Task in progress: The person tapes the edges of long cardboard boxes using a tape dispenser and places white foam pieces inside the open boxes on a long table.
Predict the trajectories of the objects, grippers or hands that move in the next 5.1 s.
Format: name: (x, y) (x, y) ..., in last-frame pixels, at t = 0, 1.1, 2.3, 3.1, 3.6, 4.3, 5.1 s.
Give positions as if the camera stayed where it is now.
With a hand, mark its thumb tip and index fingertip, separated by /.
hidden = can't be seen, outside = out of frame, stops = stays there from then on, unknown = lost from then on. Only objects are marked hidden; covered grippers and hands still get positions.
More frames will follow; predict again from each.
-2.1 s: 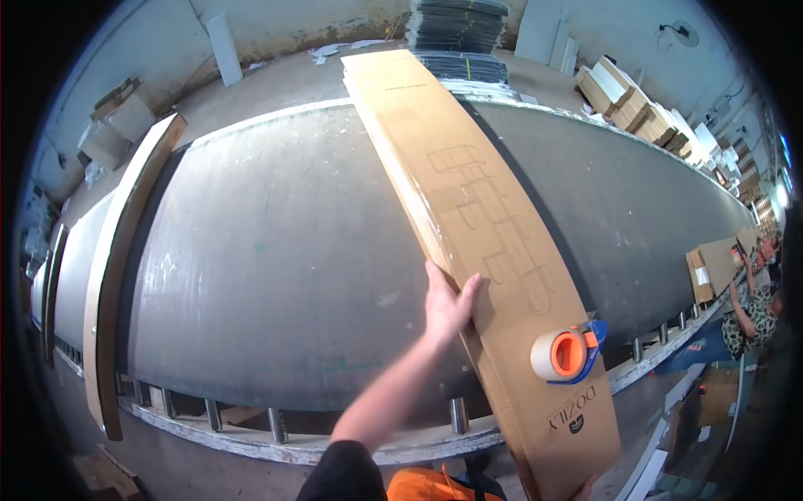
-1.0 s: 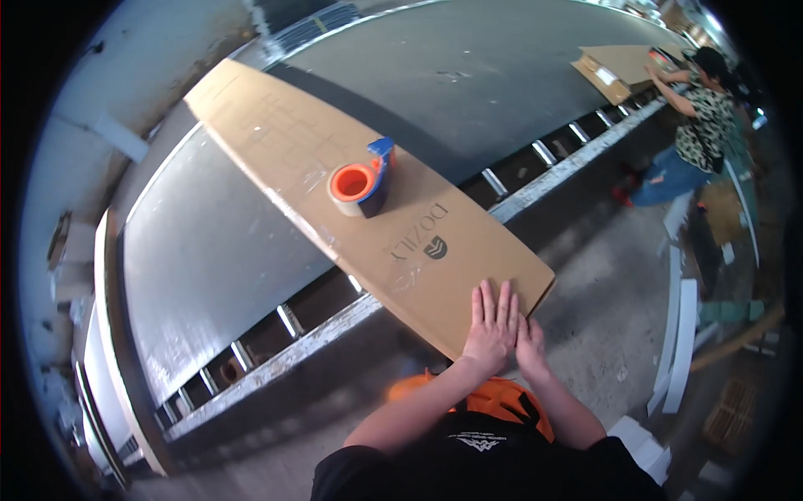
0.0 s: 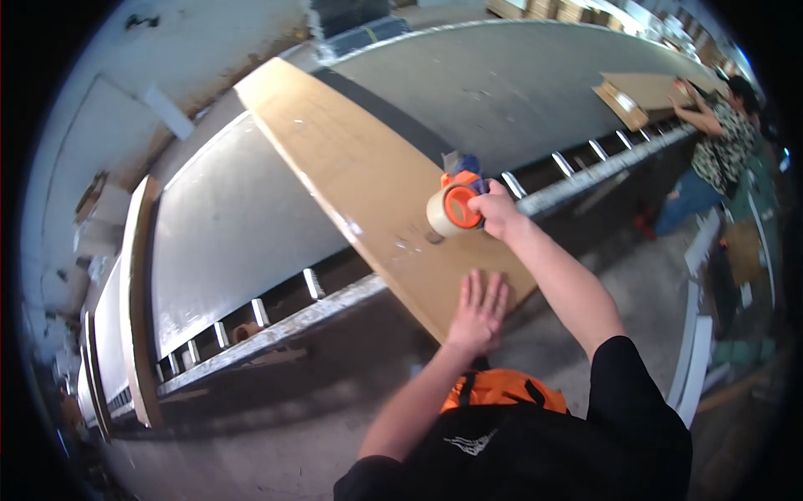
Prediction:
long brown cardboard box: (383, 194) (386, 217) (365, 228) (378, 221) (383, 227) (377, 282) (381, 302)
orange and blue tape dispenser: (459, 203) (513, 338) (475, 366) (522, 291) (454, 376) (363, 399) (356, 411)
left hand: (495, 328)/(504, 287) (485, 322)/(489, 268) (426, 363)/(413, 324) (478, 311)/(464, 281) (488, 319)/(497, 308) (483, 292)/(475, 285) (467, 291)/(458, 282)
right hand: (472, 206)/(468, 189) (513, 358)/(512, 345) (450, 377)/(453, 371) (526, 293)/(497, 285) (460, 384)/(456, 353) (351, 408)/(368, 387) (355, 418)/(366, 389)

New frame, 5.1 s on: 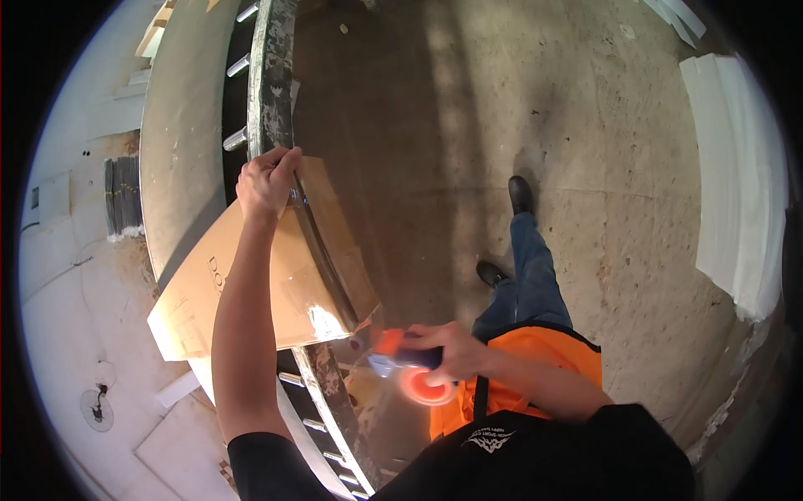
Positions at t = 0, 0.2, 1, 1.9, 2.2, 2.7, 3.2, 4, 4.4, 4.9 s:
long brown cardboard box: (276, 269) (282, 264) (232, 294) (245, 382) (225, 346) (219, 340) (254, 297) (267, 380) (269, 429) (277, 413)
orange and blue tape dispenser: (414, 367) (345, 357) (342, 230) (497, 287) (445, 324) (259, 282) (319, 432) stops
left hand: (298, 150)/(294, 158) (298, 150)/(293, 161) (274, 260)/(242, 247) (425, 386)/(420, 390) (381, 499)/outside (252, 393)/(247, 400) (225, 371)/(223, 378) (346, 432)/(327, 435) (434, 404)/(369, 412) (425, 411)/(367, 425)
right hand: (424, 373)/(394, 335) (377, 375)/(355, 351) (328, 187)/(296, 201) (473, 336)/(446, 323) (416, 384)/(389, 369) (221, 324)/(198, 297) (181, 263)/(172, 240) (289, 304)/(304, 285) (359, 389)/(339, 373) (401, 283)/(390, 295)

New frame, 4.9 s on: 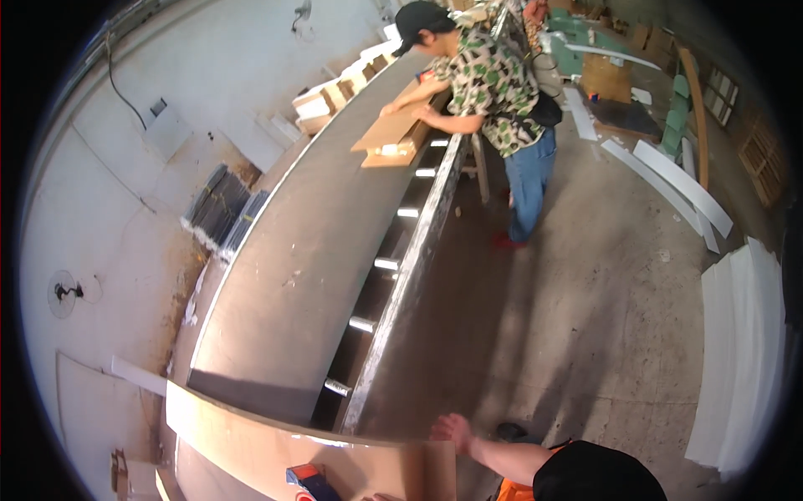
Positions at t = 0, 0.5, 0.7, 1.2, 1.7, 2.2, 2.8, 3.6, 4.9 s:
long brown cardboard box: (295, 453) (273, 462) (256, 483) (262, 492) (275, 493) outside outside outside outside
orange and blue tape dispenser: (311, 486) (311, 486) (311, 486) (337, 471) (432, 468) outside outside (449, 499) outside
left hand: outside/(374, 496) outside/(383, 486) (424, 500)/(381, 488) (420, 496)/(379, 488) outside/(376, 496) outside outside outside/(351, 495) (378, 488)/(374, 480)
right hand: (441, 413)/(427, 420) (430, 419)/(420, 422) (384, 437)/(382, 419) (336, 475)/(319, 453) (458, 479)/(444, 467) outside outside (447, 496)/(421, 491) outside

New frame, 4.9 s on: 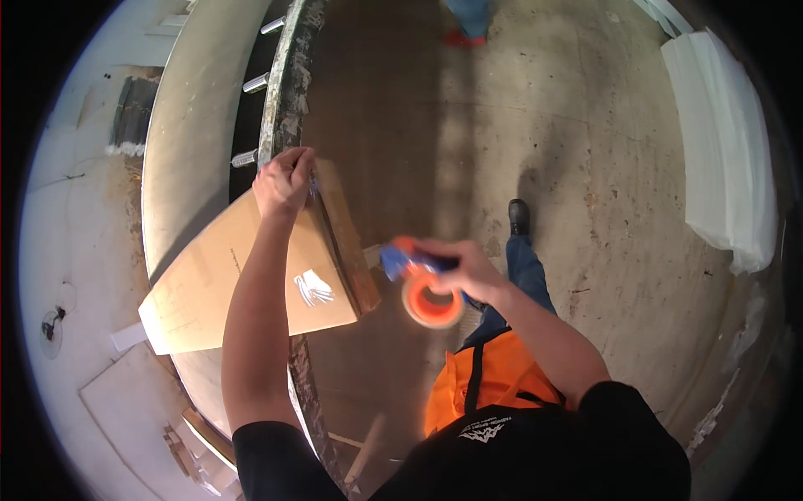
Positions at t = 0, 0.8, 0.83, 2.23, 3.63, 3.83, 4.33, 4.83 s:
long brown cardboard box: (245, 269) (239, 317) (238, 314) (130, 332) hidden hidden hidden hidden
orange and blue tape dispenser: (424, 286) (398, 235) (379, 225) (552, 178) outside outside outside hidden
left hand: (312, 149)/(310, 151) (336, 277)/(300, 239) (335, 278)/(294, 243) (354, 287)/(331, 281) outside outside outside unknown
right hand: (432, 292)/(407, 259) (404, 234)/(370, 227) (380, 216)/(349, 211) (558, 191)/(547, 165) outside outside unknown

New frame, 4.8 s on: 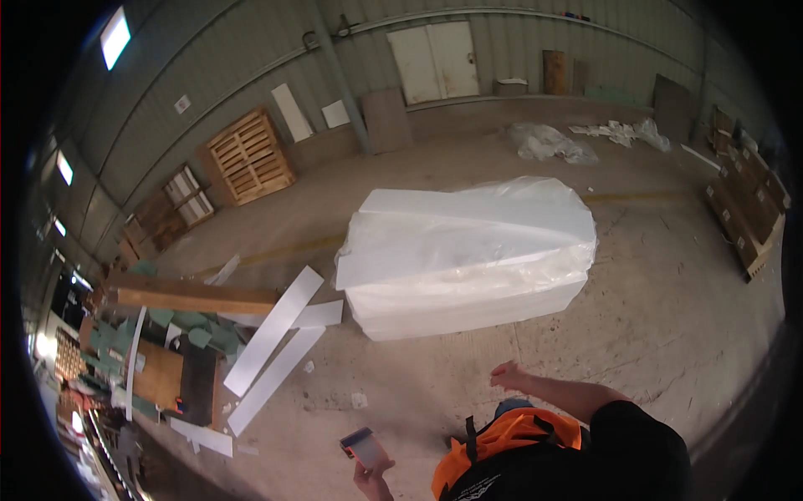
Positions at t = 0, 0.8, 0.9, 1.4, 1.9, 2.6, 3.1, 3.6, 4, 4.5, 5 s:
orange and blue tape dispenser: (365, 450) (378, 432) (379, 429) (387, 419) (410, 420) (381, 453) (312, 395) (205, 347) (136, 393) (125, 437) (121, 487)
bunch of long white foam sheets: (470, 213) (447, 199) (442, 198) (440, 219) (380, 239) (384, 285) (299, 289) (143, 291) (106, 346) (100, 411) hidden
long white foam sheet: hidden hidden hidden hidden hidden hidden hidden hidden hidden (100, 350) (89, 368)
left hand: (382, 460)/(377, 456) (391, 498)/outside (402, 495)/outside (406, 409)/(399, 425) (425, 401)/(428, 420) (384, 448)/(397, 448) (321, 389)/(326, 383) (222, 322)/(218, 333) (147, 357)/(144, 379) (127, 413)/(130, 427) (119, 468)/(123, 482)
right hand: (489, 383)/(490, 377) (496, 221)/(501, 199) (501, 226)/(501, 205) (504, 237)/(503, 225) (485, 241)/(472, 241) (478, 267)/(466, 247) (413, 266)/(405, 260) (203, 264)/(198, 259) (135, 325)/(124, 315) (123, 372)/(119, 363) (99, 389)/(96, 378)

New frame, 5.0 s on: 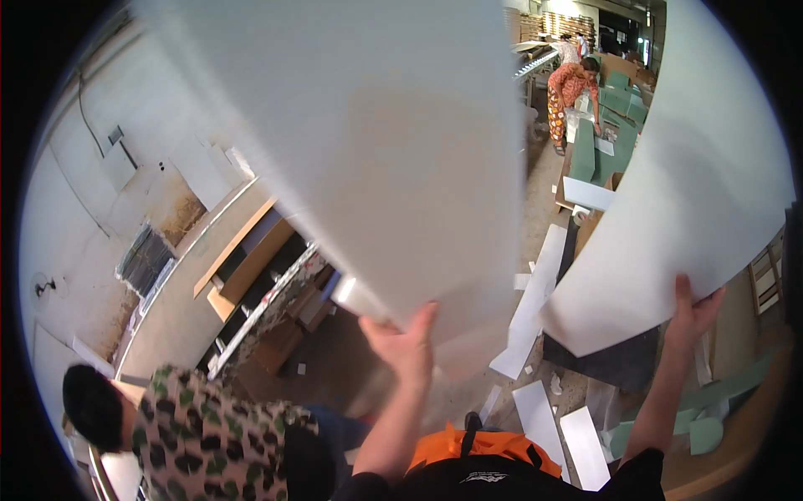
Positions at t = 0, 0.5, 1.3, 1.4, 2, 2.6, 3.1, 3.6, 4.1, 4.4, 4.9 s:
bunch of long white foam sheets: (376, 150) (238, 169) (276, 249) (274, 244) (284, 230) (362, 202) (310, 103) (321, 90) (276, 82) (308, 65) (321, 54)
long white foam sheet: (696, 175) (458, 63) (303, 181) (313, 185) (315, 181) (360, 138) stops
long white foam sheet: hidden hidden hidden hidden hidden hidden hidden (473, 55) (475, 73) (463, 92) (448, 91)
left hand: (429, 303)/(380, 297) (318, 215)/(296, 223) (332, 224)/(326, 267) (337, 219)/(333, 262) (337, 214)/(319, 245) (307, 197)/(287, 228) (320, 144)/(314, 156) (345, 108)/(333, 116) (319, 131)/(309, 132) (350, 100)/(338, 102) (363, 88)/(354, 93)
right hand: (683, 274)/(704, 261) (450, 86)/(467, 67) (338, 145)/(329, 144) (340, 154)/(332, 152) (327, 168)/(324, 167) (328, 174)/(320, 182) (411, 141)/(406, 136) (473, 75)/(487, 69) (475, 82)/(486, 82) (467, 100)/(478, 100) (433, 108)/(440, 105)

